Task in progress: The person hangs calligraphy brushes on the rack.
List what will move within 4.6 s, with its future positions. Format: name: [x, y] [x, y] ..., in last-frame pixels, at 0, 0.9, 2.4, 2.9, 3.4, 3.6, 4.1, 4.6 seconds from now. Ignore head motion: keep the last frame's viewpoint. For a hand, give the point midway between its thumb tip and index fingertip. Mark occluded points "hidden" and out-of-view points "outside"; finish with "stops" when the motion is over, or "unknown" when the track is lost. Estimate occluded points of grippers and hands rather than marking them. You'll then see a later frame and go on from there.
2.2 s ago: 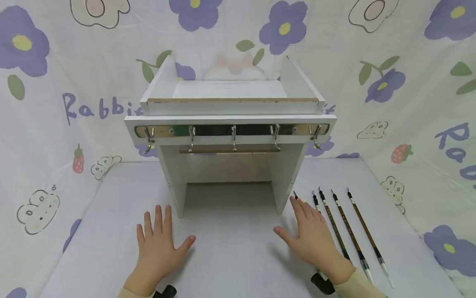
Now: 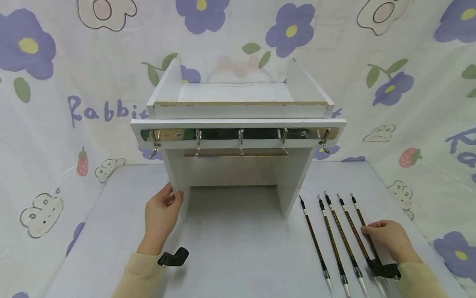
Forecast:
dark brown calligraphy brush: [370, 238] [376, 212] [347, 200] [346, 199] [344, 198] [344, 199] [321, 197] [312, 193]
right hand: [357, 223] [363, 196] [340, 197] [338, 195] [337, 195] [336, 196] [318, 196] [309, 194]

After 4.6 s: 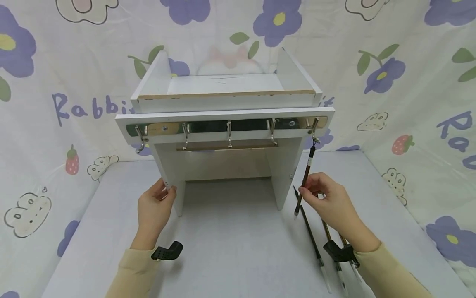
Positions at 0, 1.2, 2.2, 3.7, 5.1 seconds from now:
reddish-brown calligraphy brush: [351, 231] [351, 231] [353, 231] [364, 206] [333, 188]
right hand: [300, 185] [329, 189] [345, 216] [354, 198] [327, 190]

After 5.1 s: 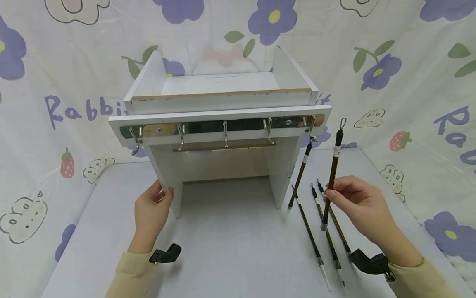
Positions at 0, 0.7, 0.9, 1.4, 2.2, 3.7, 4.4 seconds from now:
reddish-brown calligraphy brush: [331, 187] [294, 196] [290, 199] [287, 198] [287, 202] [268, 184] [260, 181]
right hand: [325, 189] [293, 199] [290, 201] [287, 200] [287, 202] [269, 189] [289, 194]

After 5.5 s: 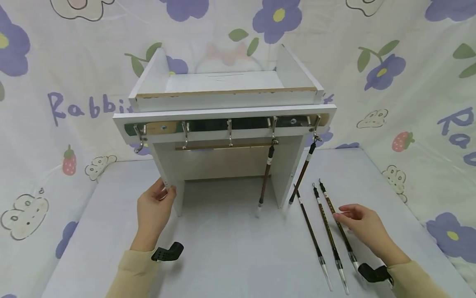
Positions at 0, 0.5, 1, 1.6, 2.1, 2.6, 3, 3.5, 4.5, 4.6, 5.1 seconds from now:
gold-lettered brown calligraphy brush: [341, 230] [341, 230] [342, 229] [343, 227] [346, 210] [347, 197] [343, 188] [322, 190] [276, 199] [274, 198] [269, 194]
right hand: [331, 205] [331, 213] [332, 214] [332, 212] [336, 199] [336, 191] [334, 189] [316, 192] [277, 198] [273, 198] [270, 194]

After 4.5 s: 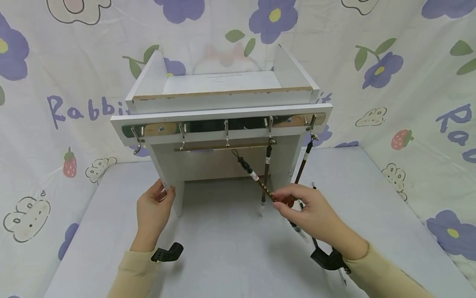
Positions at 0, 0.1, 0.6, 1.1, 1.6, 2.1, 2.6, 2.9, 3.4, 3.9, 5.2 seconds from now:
gold-lettered brown calligraphy brush: [273, 199] [271, 198] [266, 194] [265, 194] [260, 195] [236, 195] [234, 192] [232, 190] [227, 184] stops
right hand: [275, 197] [272, 197] [269, 193] [267, 193] [263, 195] [241, 197] [240, 194] [240, 193] [248, 200] [291, 207] [324, 218]

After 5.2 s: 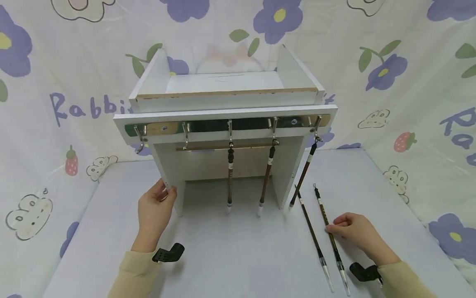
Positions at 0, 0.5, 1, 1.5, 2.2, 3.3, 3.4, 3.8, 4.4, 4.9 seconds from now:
brown calligraphy brush with white tip: [330, 233] [330, 233] [330, 232] [331, 232] [331, 231] [341, 195] [342, 195] [345, 190] [331, 193] [305, 193]
right hand: [326, 220] [324, 220] [325, 221] [325, 220] [325, 220] [331, 193] [332, 192] [334, 190] [323, 193] [302, 196]

